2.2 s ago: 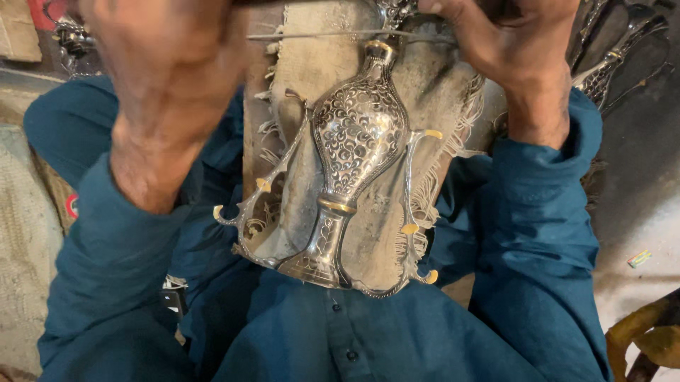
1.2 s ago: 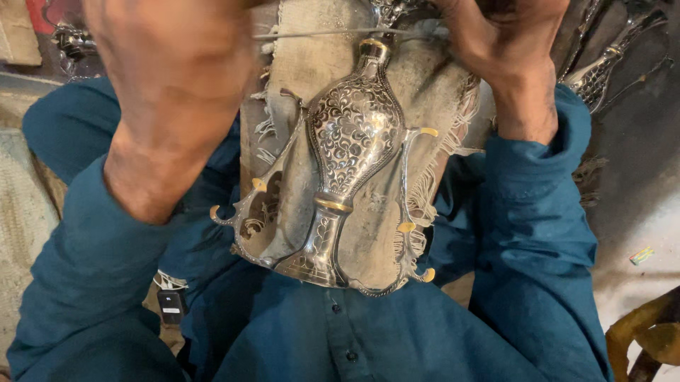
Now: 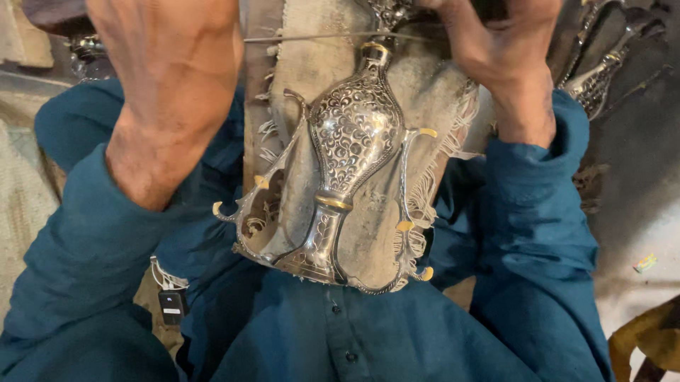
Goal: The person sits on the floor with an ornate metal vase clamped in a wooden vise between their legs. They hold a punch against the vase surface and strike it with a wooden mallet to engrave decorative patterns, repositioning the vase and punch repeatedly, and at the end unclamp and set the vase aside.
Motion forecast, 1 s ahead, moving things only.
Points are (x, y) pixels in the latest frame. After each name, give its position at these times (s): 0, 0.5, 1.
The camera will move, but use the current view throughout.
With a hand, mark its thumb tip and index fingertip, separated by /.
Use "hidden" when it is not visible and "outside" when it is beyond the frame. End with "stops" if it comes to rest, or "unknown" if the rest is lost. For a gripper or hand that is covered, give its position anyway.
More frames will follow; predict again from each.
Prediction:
wooden stick mallet: (64, 13) (271, 24) hidden
left hand: (211, 14)/(219, 3) (231, 57)/(231, 12) (198, 20)/(220, 5)
right hand: (459, 1)/(468, 1) (463, 9)/(484, 23) (451, 22)/(473, 30)

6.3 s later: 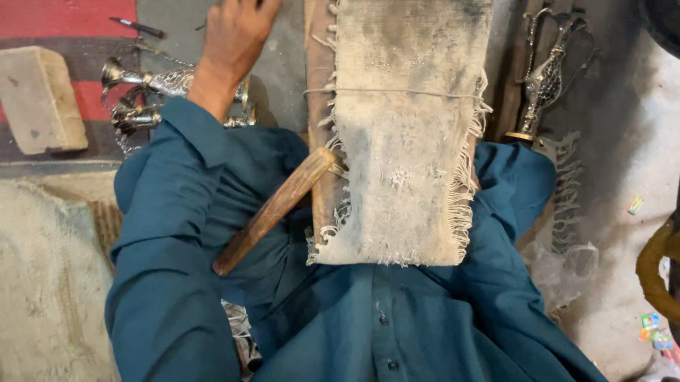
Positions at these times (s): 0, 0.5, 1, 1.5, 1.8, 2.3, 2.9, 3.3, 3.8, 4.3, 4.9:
engraved two-handled metal vase: (173, 83) (173, 83) (173, 83) (193, 88) (193, 88) (104, 20) (377, 132) (389, 149) (403, 123) (398, 127) (394, 130)
thin clamping cord: (395, 90) (395, 90) (395, 90) (395, 90) (399, 101) (396, 89) (412, 94) (408, 85) (406, 79) stops
left hand: (265, 8)/outside (314, 75)/(314, 72) (306, 52)/(305, 52) (191, 128)/(196, 71) (199, 116)/(201, 60) (134, 84)/outside (349, 135)/(328, 83) (346, 153)/(338, 84) (392, 153)/(391, 121) unknown
right hand: (451, 115)/(458, 103) (463, 111)/(466, 110) (484, 106)/(481, 115) (536, 115)/(524, 104) (493, 105)/(495, 105) (483, 77)/(480, 101) (421, 102)/(424, 66) (435, 96)/(453, 61) (418, 147)/(418, 138) (447, 58)/(450, 48) (428, 75)/(428, 53)

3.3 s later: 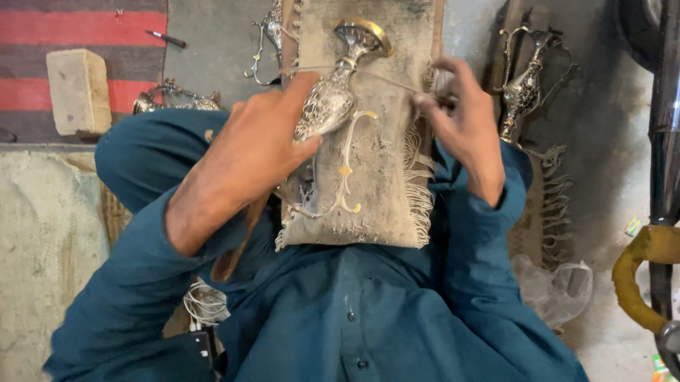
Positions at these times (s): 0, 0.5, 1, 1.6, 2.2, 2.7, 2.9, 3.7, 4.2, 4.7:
engraved two-handled metal vase: (325, 108) (360, 105) (364, 114) (367, 123) (359, 112) stops
wooden stick mallet: (242, 236) (242, 236) (242, 236) (242, 236) (242, 236) (245, 214) (245, 208) (234, 55) (258, 26) outside
metal punch with red tape: hidden hidden hidden hidden hidden (412, 37) (395, 22) (382, 30) (381, 32) (376, 34)
left hand: (319, 140)/(312, 76) (358, 138)/(356, 109) unknown
right hand: (415, 102)/(431, 71) (401, 150)/(401, 143) (437, 76)/(439, 67) (418, 91)/(418, 71) (449, 116)/(447, 94) (428, 17)/outside (391, 21)/(398, 1) (377, 41)/(383, 30) (377, 39)/(382, 27) (370, 41)/(379, 27)

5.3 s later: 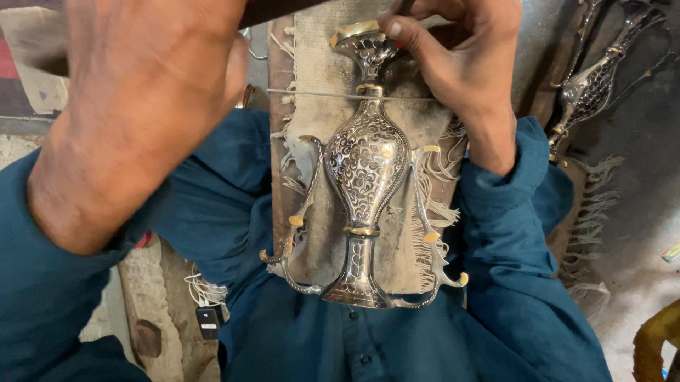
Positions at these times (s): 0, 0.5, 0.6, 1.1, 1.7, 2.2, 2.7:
wooden stick mallet: (255, 11) (244, 1) outside outside outside outside (242, 12)
metal punch with red tape: (399, 13) (399, 12) (401, 11) (401, 10) (398, 14) (395, 12) (412, 21)
left hand: (197, 43)/(223, 6) (187, 39)/(206, 14) (184, 35)/(209, 9) (194, 34)/(206, 3) (189, 20)/outside (210, 41)/outside (179, 48)/outside
right hand: (394, 24)/(410, 8) (392, 28)/(407, 6) (392, 27)/(405, 8) (393, 29)/(403, 4) (392, 29)/(404, 13) (386, 30)/(403, 7) (427, 8)/outside

